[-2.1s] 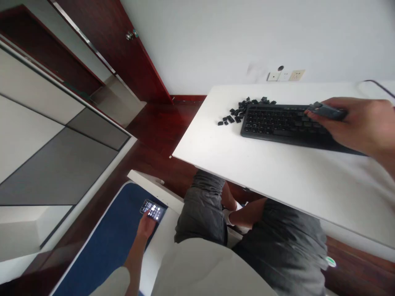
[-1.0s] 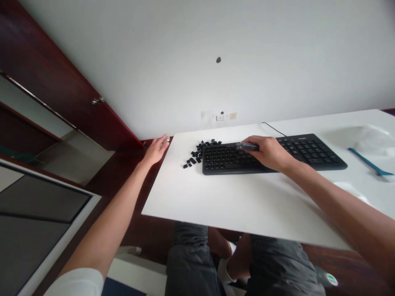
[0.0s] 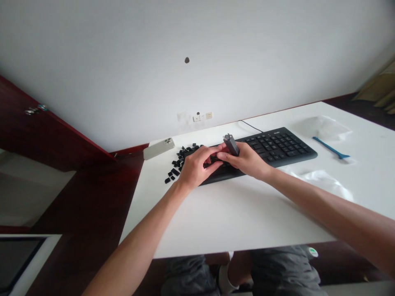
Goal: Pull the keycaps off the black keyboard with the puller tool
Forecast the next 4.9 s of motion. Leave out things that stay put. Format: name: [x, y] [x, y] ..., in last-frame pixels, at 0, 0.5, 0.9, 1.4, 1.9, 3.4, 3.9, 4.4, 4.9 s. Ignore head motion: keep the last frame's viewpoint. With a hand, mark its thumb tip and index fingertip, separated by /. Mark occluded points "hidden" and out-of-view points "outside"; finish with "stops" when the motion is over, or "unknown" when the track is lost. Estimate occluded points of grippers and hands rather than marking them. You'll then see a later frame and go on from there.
dark grey keycap puller tool: [231, 146] [233, 146] [253, 130] [260, 128] [258, 137] [242, 159] [242, 175] [246, 175] [249, 176]
black keycap: [214, 159] [183, 151] hidden hidden hidden hidden hidden hidden hidden
left hand: [222, 161]/[223, 151] [185, 152]/[187, 149] [166, 150]/[164, 145] [162, 149]/[164, 141] [210, 144]/[212, 145] [215, 156]/[221, 157] [227, 164]/[230, 158] [227, 162]/[237, 153] [230, 161]/[239, 156]
right hand: [217, 155]/[217, 156] [220, 151]/[225, 155] [235, 130]/[236, 143] [243, 126]/[237, 139] [232, 138]/[235, 147] [224, 157]/[230, 163] [225, 162]/[227, 165] [227, 162]/[228, 164] [231, 160]/[235, 164]

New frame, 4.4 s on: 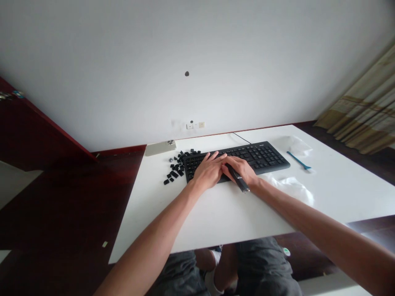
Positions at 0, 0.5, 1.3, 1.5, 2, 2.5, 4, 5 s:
dark grey keycap puller tool: [238, 178] [241, 178] [241, 170] [240, 171] [238, 171] [238, 170] [235, 167] [221, 155]
left hand: [223, 167]/[231, 160] [225, 166]/[232, 162] [187, 150]/[186, 156] [188, 151]/[186, 156] [200, 166]/[197, 163] [177, 164]/[179, 161] [222, 175]/[217, 169] [224, 177]/[213, 148]
right hand: [223, 166]/[224, 168] [227, 165]/[230, 169] [228, 157]/[231, 160] [228, 159]/[230, 161] [226, 159]/[229, 161] [226, 159]/[228, 161] [221, 161]/[227, 167] [214, 166]/[218, 164]

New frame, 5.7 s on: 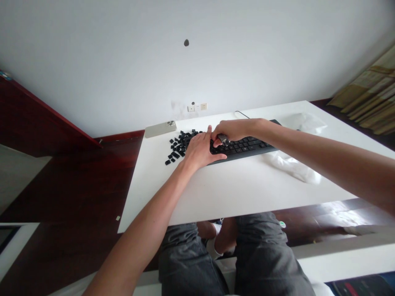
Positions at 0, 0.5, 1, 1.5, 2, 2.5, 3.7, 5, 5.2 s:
dark grey keycap puller tool: [223, 138] [236, 135] [241, 131] [237, 132] [235, 138] [238, 164] [247, 168] [274, 131] [279, 126]
left hand: [226, 156]/[214, 125] [226, 157]/[212, 123] [226, 156]/[215, 131] [224, 155]/[220, 149] [223, 155]/[218, 146] [225, 153]/[227, 146] [226, 152]/[231, 141] [178, 134]/[179, 132] [178, 136]/[180, 135]
right hand: [219, 144]/[215, 145] [223, 141]/[224, 144] [227, 138]/[227, 141] [223, 138]/[230, 145] [226, 142]/[225, 146] [224, 151]/[227, 154] [230, 153]/[231, 157] [254, 122]/[253, 134] [257, 118]/[253, 132]

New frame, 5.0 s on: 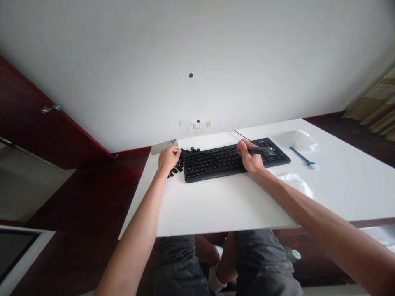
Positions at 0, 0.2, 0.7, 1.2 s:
dark grey keycap puller tool: [259, 150] [263, 146] [263, 147] [251, 157]
left hand: [178, 151]/[180, 149] [179, 153]/[181, 152] [182, 152]/[183, 150] [204, 154]/[205, 147]
right hand: [240, 142]/[242, 153] [242, 139]/[242, 151] [239, 140]/[240, 150] [228, 152]/[233, 157]

